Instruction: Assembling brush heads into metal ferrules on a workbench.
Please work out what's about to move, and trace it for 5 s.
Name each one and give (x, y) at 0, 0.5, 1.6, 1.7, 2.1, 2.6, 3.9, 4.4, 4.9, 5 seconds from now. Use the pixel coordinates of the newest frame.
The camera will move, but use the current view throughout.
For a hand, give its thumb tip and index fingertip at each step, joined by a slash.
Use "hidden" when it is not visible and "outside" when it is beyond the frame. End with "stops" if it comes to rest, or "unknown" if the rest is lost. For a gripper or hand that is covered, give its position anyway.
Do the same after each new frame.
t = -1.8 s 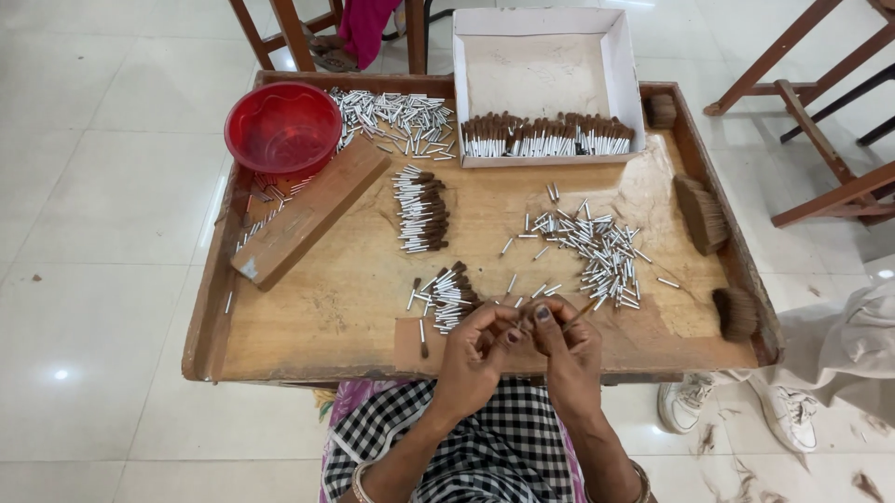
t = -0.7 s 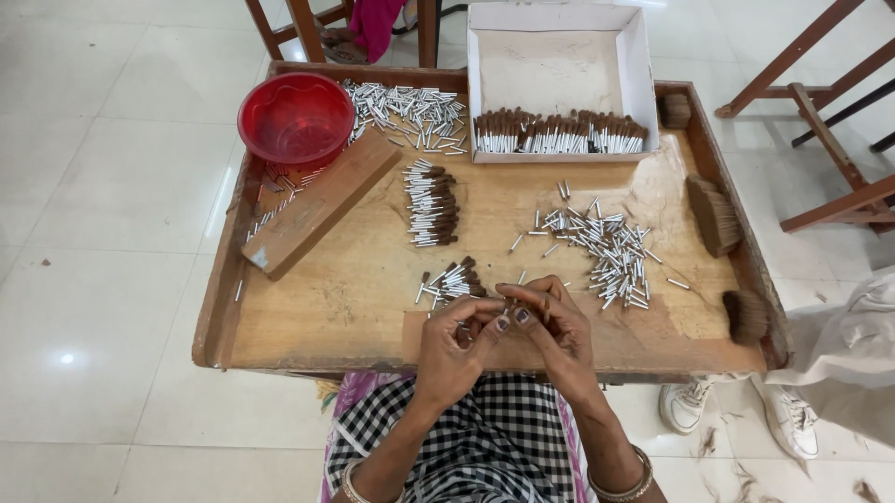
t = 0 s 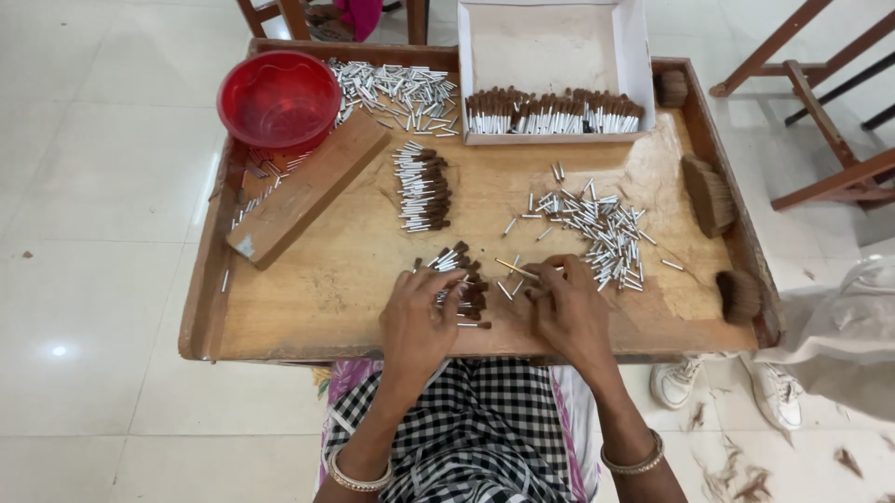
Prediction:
thin wooden stick tool: (516, 268) (551, 296) (597, 315) (602, 316) (541, 303) (527, 308) (589, 319) (531, 303) (543, 298) (538, 297)
brush head in silver ferrule: hidden (529, 307) (525, 309) (527, 316) (514, 300) (495, 295) hidden hidden hidden hidden
brush head in silver ferrule: hidden hidden hidden hidden hidden hidden (526, 319) (470, 288) hidden hidden
brush head in silver ferrule: hidden hidden (503, 290) (503, 290) (503, 290) (503, 290) (503, 290) (503, 290) (522, 310) (513, 305)
left hand: (463, 294)/(464, 272) (518, 304)/(520, 292) (520, 323)/(525, 312) (525, 328)/(531, 314) (511, 311)/(517, 306) (502, 311)/(498, 289) (517, 334)/(527, 321) (468, 300)/(476, 284) (506, 307)/(511, 298) (505, 305)/(509, 297)
right hand: (539, 288)/(534, 265) (537, 306)/(538, 293) (538, 311)/(534, 297) (538, 313)/(535, 306) (524, 317)/(521, 308) (543, 327)/(540, 315) (534, 315)/(530, 313) (528, 313)/(523, 306) (533, 313)/(531, 295) (547, 320)/(547, 296)

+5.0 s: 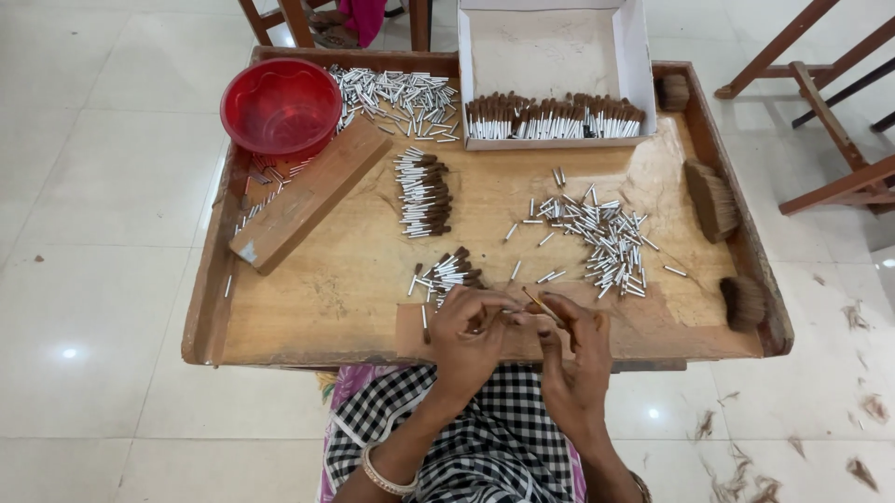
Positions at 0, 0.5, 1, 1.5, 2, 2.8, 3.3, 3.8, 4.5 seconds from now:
thin wooden stick tool: (540, 303) (526, 315) (592, 314) (523, 281) (543, 301) (541, 312) (539, 319) (540, 261) (532, 311)
brush head in silver ferrule: (515, 312) (492, 302) (526, 318) (471, 281) hidden hidden hidden hidden hidden
brush head in silver ferrule: (515, 270) (515, 270) (515, 270) (515, 270) (519, 310) (522, 314) (511, 313) (492, 287) hidden
brush head in silver ferrule: hidden hidden hidden hidden (558, 276) (558, 276) (558, 276) (553, 284) (499, 299)
left hand: (507, 312)/(511, 303) (499, 304)/(502, 301) (522, 337)/(526, 325) (453, 296)/(467, 278) (496, 303)/(505, 299) (513, 324)/(517, 314) (518, 327)/(522, 321) (482, 301)/(495, 282) (514, 307)/(511, 299)
right hand: (549, 326)/(549, 302) (558, 326)/(549, 316) (541, 318)/(532, 313) (527, 293)/(530, 285) (534, 311)/(531, 293) (530, 314)/(528, 300) (523, 329)/(519, 325) (573, 290)/(564, 270) (572, 328)/(560, 312)

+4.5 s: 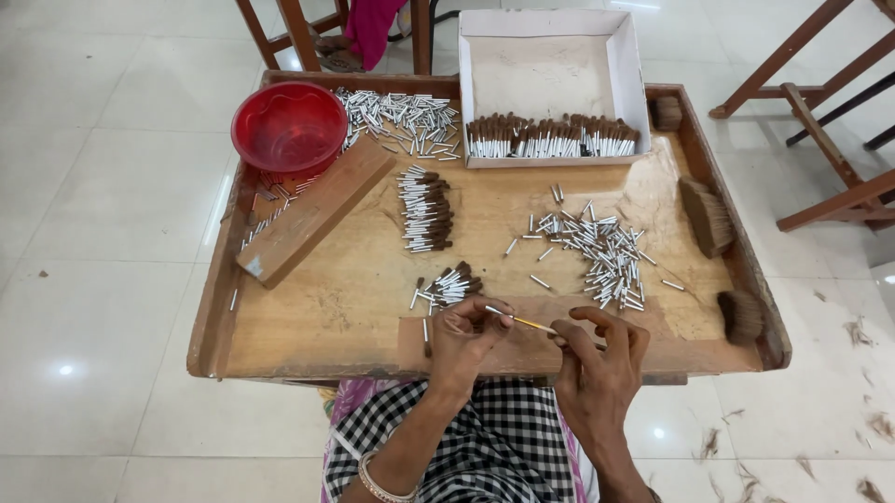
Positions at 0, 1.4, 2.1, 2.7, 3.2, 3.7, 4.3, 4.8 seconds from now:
thin wooden stick tool: (531, 324) (523, 308) (537, 318) (547, 329) (556, 339) (543, 245) (566, 305) (530, 327)
brush head in silver ferrule: (498, 312) (481, 297) hidden hidden hidden hidden hidden hidden
brush head in silver ferrule: (540, 282) (540, 282) (489, 306) (517, 319) (513, 323) (458, 283) hidden hidden
brush head in silver ferrule: (544, 253) (544, 253) (544, 253) (544, 253) (544, 253) (538, 285) (530, 328) (502, 319)
left hand: (513, 320)/(511, 312) (473, 316)/(481, 300) (494, 309)/(496, 305) (513, 330)/(517, 319) (520, 336)/(521, 329) (449, 296)/(459, 279) (512, 321)/(515, 314) (511, 321)/(510, 314)
right hand: (570, 341)/(559, 325) (537, 315)/(531, 309) (556, 330)/(551, 318) (541, 328)/(540, 314) (539, 333)/(527, 317) (543, 257)/(557, 251) (542, 323)/(543, 304) (558, 339)/(550, 326)

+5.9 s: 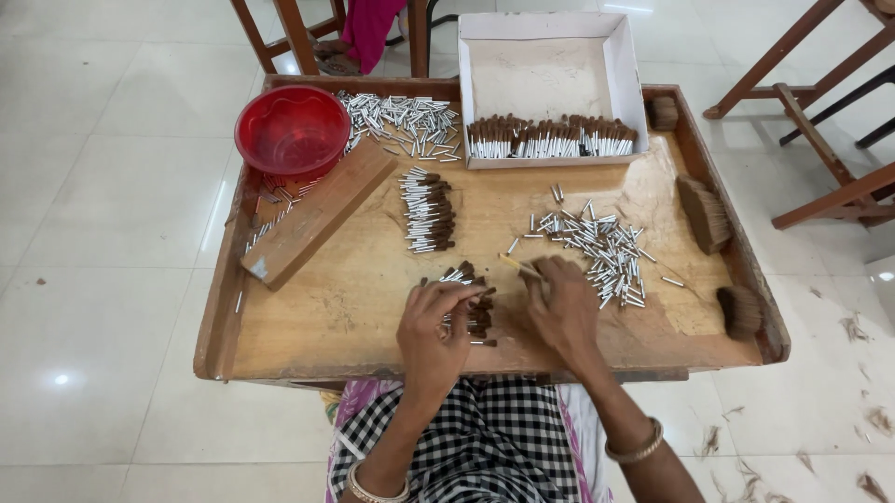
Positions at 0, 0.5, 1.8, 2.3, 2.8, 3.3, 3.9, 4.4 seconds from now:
thin wooden stick tool: (519, 265) (531, 276) hidden (558, 322) (526, 235) (517, 313) (523, 314) (603, 322)
brush head in silver ferrule: (512, 246) (514, 307) (529, 334) (510, 317) (472, 286) hidden hidden hidden
brush head in silver ferrule: (533, 236) (533, 236) (533, 236) (533, 236) (533, 236) (518, 322) (493, 305) (532, 331)
left hand: (475, 301)/(481, 289) (511, 309)/(507, 295) (527, 346)/(533, 334) (515, 331)/(522, 327) (455, 303)/(467, 283) (511, 319)/(518, 304) (505, 311)/(504, 305) (528, 338)/(535, 328)
right hand: (529, 274)/(530, 280) (522, 306)/(518, 301) (538, 331)/(535, 325) (542, 330)/(531, 314) (547, 250)/(539, 229) (550, 309)/(535, 298) (552, 327)/(541, 312) (539, 324)/(533, 320)

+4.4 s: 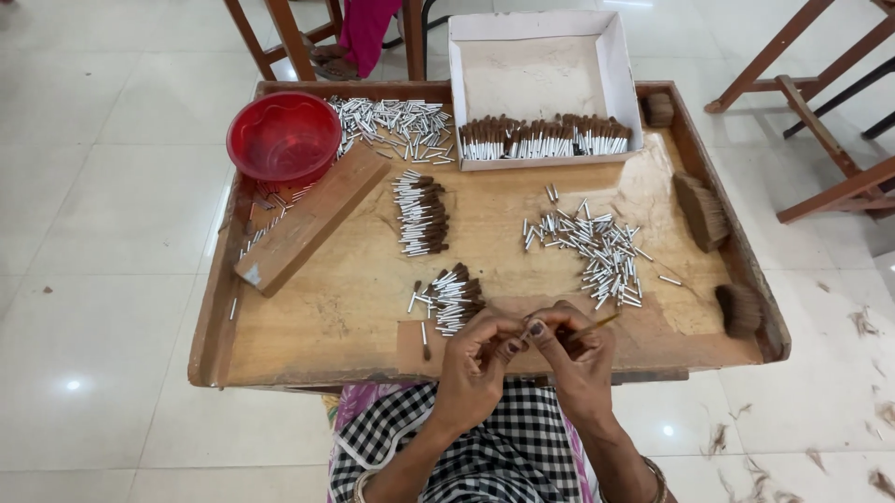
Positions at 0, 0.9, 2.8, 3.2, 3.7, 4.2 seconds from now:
thin wooden stick tool: (597, 324) hidden hidden (544, 330) (522, 281) (575, 317)
brush head in silver ferrule: (524, 334) (451, 279) hidden hidden hidden hidden
small bunch of silver ferrules: hidden (533, 235) (519, 273) stops
brush head in silver ferrule: hidden hidden (376, 434) (504, 317) (460, 263) hidden
left hand: (523, 341)/(529, 330) (438, 295)/(444, 281) (379, 474)/(383, 463) (507, 328)/(508, 322) (455, 283)/(459, 263) (515, 310)/(523, 303)
right hand: (533, 327)/(527, 322) (547, 236)/(550, 229) (394, 420)/(387, 416) (511, 332)/(516, 321) (553, 295)/(542, 281) (543, 319)/(554, 300)

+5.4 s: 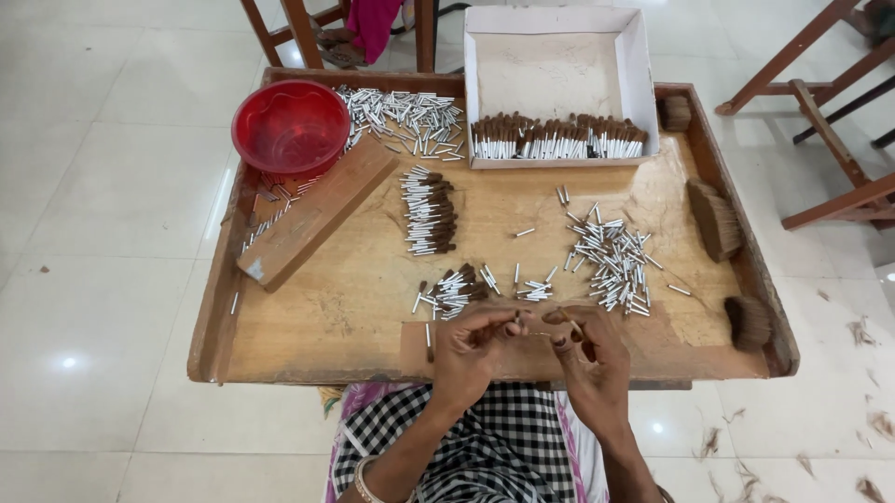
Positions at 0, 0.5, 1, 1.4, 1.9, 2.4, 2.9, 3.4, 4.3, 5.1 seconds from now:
thin wooden stick tool: (571, 323) (599, 327) (533, 352) (497, 262) (542, 300) (528, 320) (602, 343) (539, 348) (540, 321) (596, 341)
brush head in silver ferrule: (519, 320) (530, 328) (490, 313) (454, 282) hidden hidden hidden hidden hidden hidden
brush head in silver ferrule: hidden hidden hidden (493, 281) (503, 305) (500, 310) (531, 334) (504, 319) hidden hidden
brush head in silver ferrule: hidden hidden hidden hidden hidden hidden hidden hidden (503, 307) (529, 334)
left hand: (515, 324)/(520, 313) (525, 345)/(529, 332) (502, 334)/(507, 334) (439, 301)/(452, 278) (514, 312)/(515, 304) (512, 312)/(511, 306) (527, 343)/(534, 329) (505, 332)/(509, 324) (514, 312)/(511, 306) (525, 344)/(534, 332)
right hand: (553, 331)/(553, 319) (547, 327)/(538, 324) (525, 347)/(520, 342) (509, 282)/(511, 270) (565, 313)/(559, 300) (557, 332)/(546, 317) (543, 326)/(542, 321) (519, 340)/(519, 343) (572, 334)/(560, 324) (542, 330)/(539, 324)

